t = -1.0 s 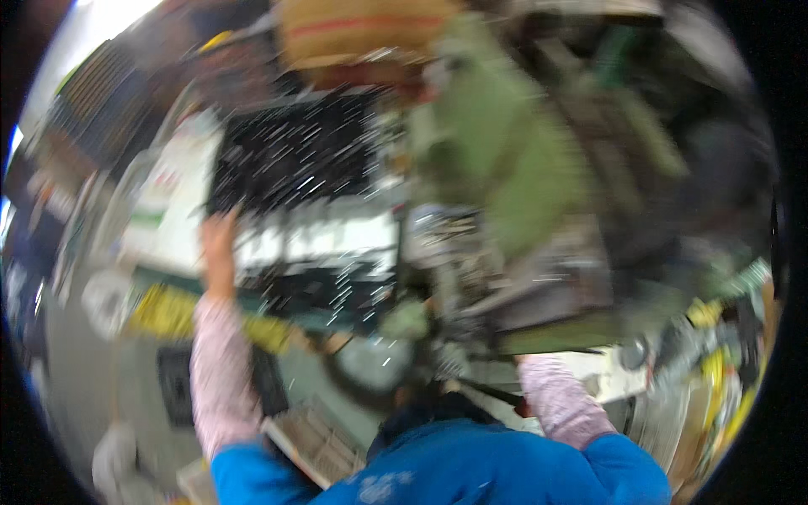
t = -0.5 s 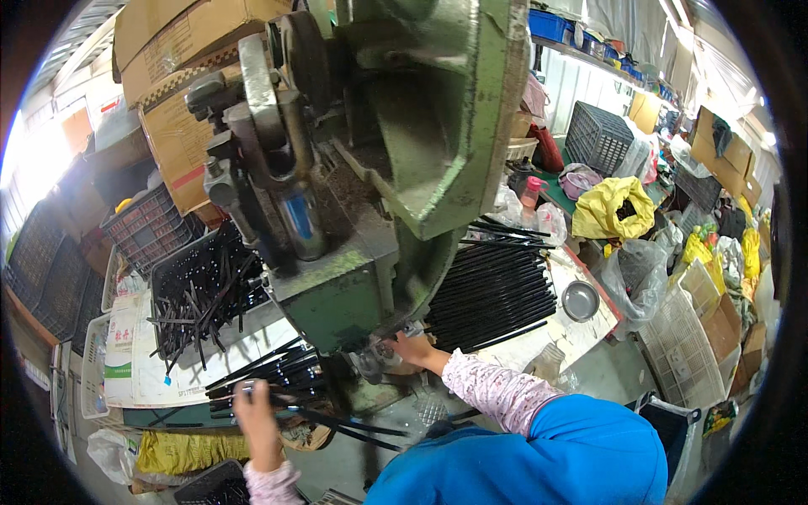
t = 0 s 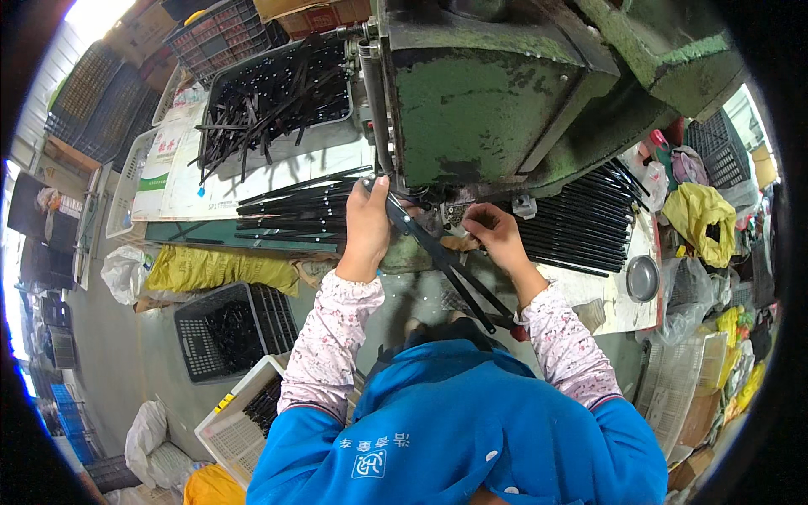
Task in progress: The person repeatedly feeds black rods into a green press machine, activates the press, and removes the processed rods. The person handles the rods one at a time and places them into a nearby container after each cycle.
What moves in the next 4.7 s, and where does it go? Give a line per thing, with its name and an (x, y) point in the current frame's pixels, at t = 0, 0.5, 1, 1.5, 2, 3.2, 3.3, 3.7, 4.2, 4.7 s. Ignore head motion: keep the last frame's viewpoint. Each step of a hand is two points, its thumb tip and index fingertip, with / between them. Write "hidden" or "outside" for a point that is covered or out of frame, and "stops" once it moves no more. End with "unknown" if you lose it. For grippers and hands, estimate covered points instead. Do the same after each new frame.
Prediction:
riveted black metal linkage: (436, 252) (421, 256) (409, 262) (431, 284) (421, 274) (361, 226) (356, 222) (325, 209) (331, 219) (331, 223)
black rod: hidden hidden (543, 262) (450, 233) (425, 213) (399, 225) (385, 224) (376, 209) (378, 216) (368, 214)
left hand: (383, 177)/(387, 182) (386, 191)/(388, 194) (360, 221)/(349, 213) (401, 236)/(397, 221) (422, 291)/(415, 301) (428, 243)/(431, 245) (392, 236)/(394, 243) (352, 209)/(363, 207) (354, 216)/(361, 222) (354, 217)/(364, 215)
right hand: (466, 220)/(466, 216) (429, 214)/(433, 208) (517, 264)/(519, 253) (452, 244)/(453, 228) (452, 226)/(454, 213) (460, 218)/(464, 208) (465, 210)/(466, 194) (465, 207)/(464, 191) (470, 199)/(468, 187) (442, 210)/(441, 211)

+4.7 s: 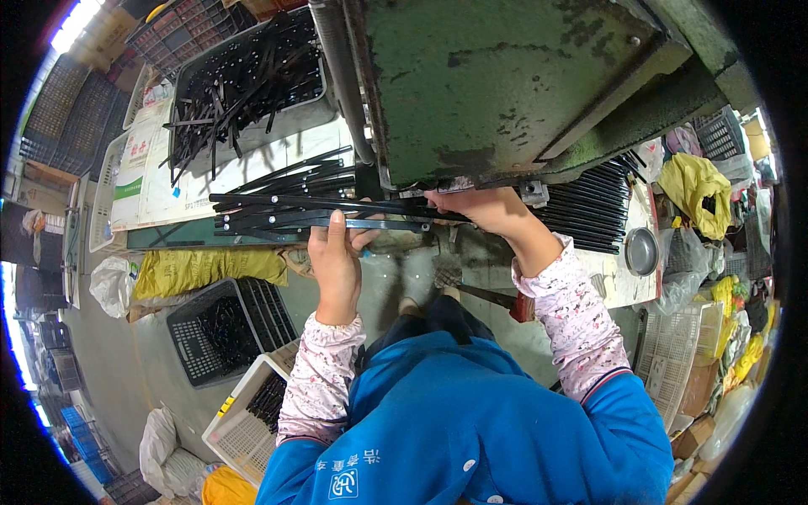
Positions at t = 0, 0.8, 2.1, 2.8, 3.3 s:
riveted black metal linkage: (309, 221) (314, 224) (343, 220) (339, 220) (324, 228)
black rod: hidden hidden (558, 243) (452, 242) (360, 217)
left hand: (335, 210)/(346, 205) (348, 216)/(352, 211) (380, 207)/(378, 197) (416, 247)/(410, 231) (346, 218)/(346, 211)
right hand: (433, 196)/(431, 196) (469, 181)/(464, 162) (456, 237)/(455, 218) (432, 263)/(429, 237) (445, 204)/(450, 182)

